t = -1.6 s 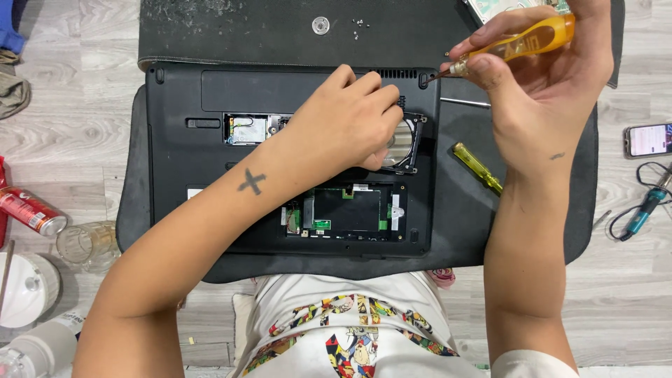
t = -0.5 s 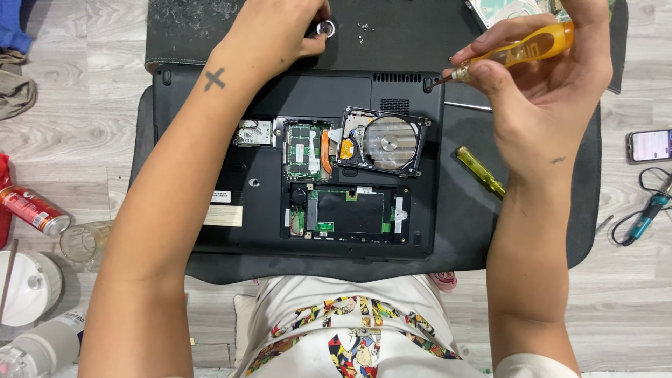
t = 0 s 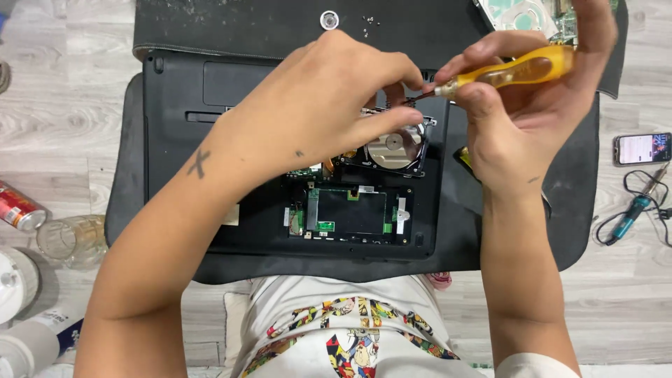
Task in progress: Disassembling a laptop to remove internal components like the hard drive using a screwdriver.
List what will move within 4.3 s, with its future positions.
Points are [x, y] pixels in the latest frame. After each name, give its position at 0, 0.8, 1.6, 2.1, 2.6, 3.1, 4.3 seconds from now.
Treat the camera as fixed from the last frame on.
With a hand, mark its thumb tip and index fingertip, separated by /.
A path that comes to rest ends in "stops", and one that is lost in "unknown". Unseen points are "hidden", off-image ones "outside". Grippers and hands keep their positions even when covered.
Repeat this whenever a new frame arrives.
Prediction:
orange-handled screwdriver: [506, 73] [501, 40] [397, 91] [404, 89] [386, 89] [383, 100] [407, 83]
left hand: [414, 118]/[408, 95] [407, 75]/[413, 81] [387, 112]/[369, 112] [360, 173]/[375, 108] [358, 175]/[367, 113] [355, 171]/[382, 102] [368, 119]/[369, 118]
right hand: [465, 73]/outside [433, 60]/[512, 5] [378, 103]/[391, 66] [374, 92]/[396, 67] [366, 93]/[369, 81] [369, 91]/[361, 77] [394, 87]/[410, 42]

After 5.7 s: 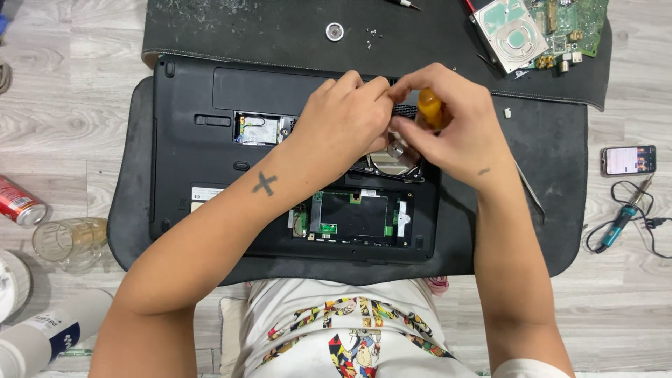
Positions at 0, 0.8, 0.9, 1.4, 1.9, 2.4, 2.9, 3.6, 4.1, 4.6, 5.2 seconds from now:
orange-handled screwdriver: [429, 107] [517, 80] [520, 79] [531, 75] [529, 76] [529, 76] [516, 71] [524, 56] [557, 39] [577, 41] [573, 41]
left hand: [378, 125]/[373, 114] [400, 93]/[398, 105] [405, 102]/[400, 115] [356, 20]/[354, 24] [354, 20]/[346, 30] [378, 25]/[370, 23] [437, 56]/[436, 63] [448, 52]/[449, 57] outside outside [349, 32]/[342, 34]
right hand: [403, 117]/[399, 97] [467, 63]/[485, 52] [467, 63]/[485, 51] [483, 57]/[499, 46] [480, 54]/[497, 48] [479, 52]/[496, 49] [474, 70]/[501, 50] [520, 58]/[554, 44] [534, 44]/[584, 34] [555, 33]/[605, 45] [545, 30]/[601, 34]

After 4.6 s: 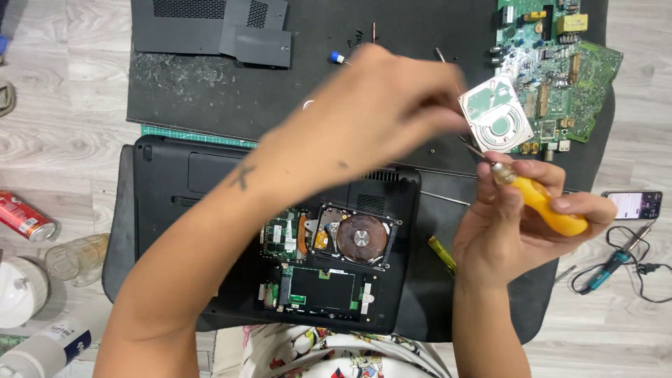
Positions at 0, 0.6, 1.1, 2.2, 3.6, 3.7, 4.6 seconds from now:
orange-handled screwdriver: [533, 196] [528, 198] [549, 208] [353, 244] [318, 244] [316, 248] [309, 259]
left hand: [452, 124]/[438, 113] [333, 99]/[325, 104] [380, 102]/[380, 105] [312, 270]/[330, 201] [315, 263]/[325, 215] [315, 264]/[327, 216] [322, 267]/[336, 221]
right hand: [513, 184]/[560, 206] [505, 177]/[554, 200] [521, 186]/[571, 208] [336, 248]/[354, 239] [317, 241]/[305, 234] [308, 249]/[304, 235] [309, 252]/[287, 248]

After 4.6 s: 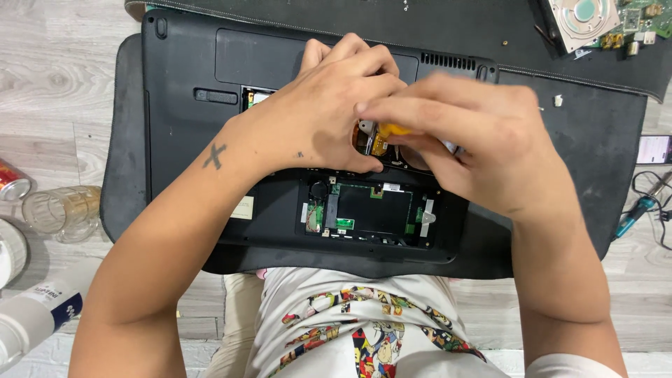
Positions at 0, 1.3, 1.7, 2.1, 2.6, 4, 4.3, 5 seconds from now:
orange-handled screwdriver: [394, 129] [420, 102] [414, 108] [400, 112] [399, 111] hidden outside [416, 114]
opened hard drive with exposed platter: [404, 147] [410, 142] stops
left hand: [379, 175]/[403, 111] [405, 146]/[411, 91] [380, 123]/[415, 89] [389, 131]/[412, 81] [374, 133]/[417, 82] outside outside [363, 176]/[405, 80]
right hand: [390, 125]/[368, 112] [391, 123]/[413, 76] [380, 131]/[406, 40] [384, 126]/[395, 90] [389, 122]/[390, 87] unknown

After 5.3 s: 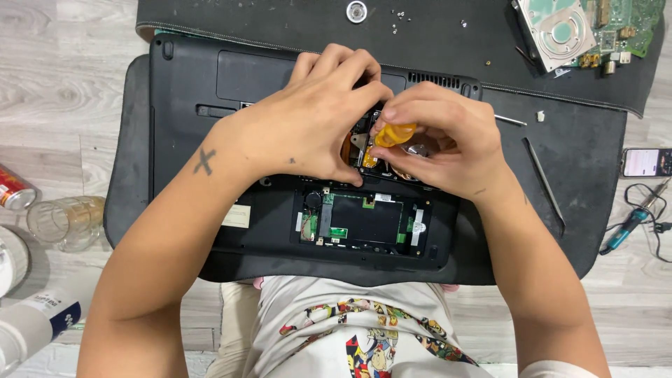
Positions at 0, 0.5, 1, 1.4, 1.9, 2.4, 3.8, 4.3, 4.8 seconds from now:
orange-handled screwdriver: [394, 133] [387, 139] [383, 148] [384, 147] [388, 130] [392, 136] [395, 136] [387, 130] [407, 118]
left hand: [355, 189]/[385, 106] [358, 185]/[375, 109] [356, 184]/[374, 110] [358, 185]/[367, 113] [358, 185]/[370, 113] [362, 187]/[375, 109] [358, 147]/[371, 143] [360, 149]/[363, 147] [360, 153]/[370, 149]
right hand: [368, 151]/[390, 117] [367, 151]/[384, 124] [363, 154]/[376, 140] [366, 163]/[381, 139] [382, 129]/[373, 137] [370, 155]/[379, 143] [399, 149]/[388, 113] [380, 152]/[382, 112] [396, 139]/[405, 96]

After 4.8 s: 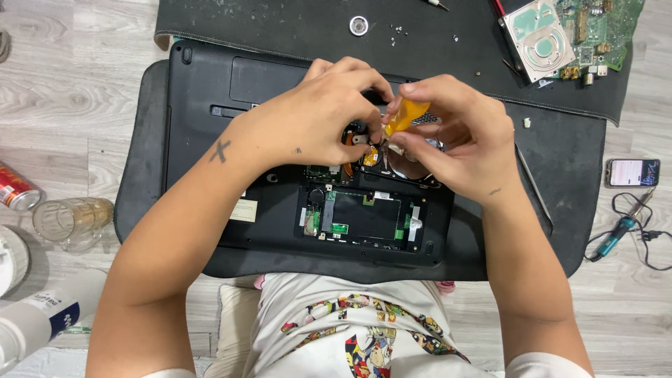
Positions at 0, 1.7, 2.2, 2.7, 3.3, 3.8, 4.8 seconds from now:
orange-handled screwdriver: [406, 113] [600, 30] [599, 37] [558, 45] [390, 147] [390, 147] [379, 165]
opened hard drive with exposed platter: [402, 153] [423, 149] [423, 149] [423, 149] [405, 152] [405, 152] [400, 141]
left hand: [362, 151]/[371, 147] [429, 14]/[429, 28] unknown
right hand: [396, 134]/[405, 93] [617, 25]/outside [620, 27]/outside [516, 57]/outside [373, 156]/[379, 128] [374, 156]/[379, 131] [380, 165]/[360, 154]

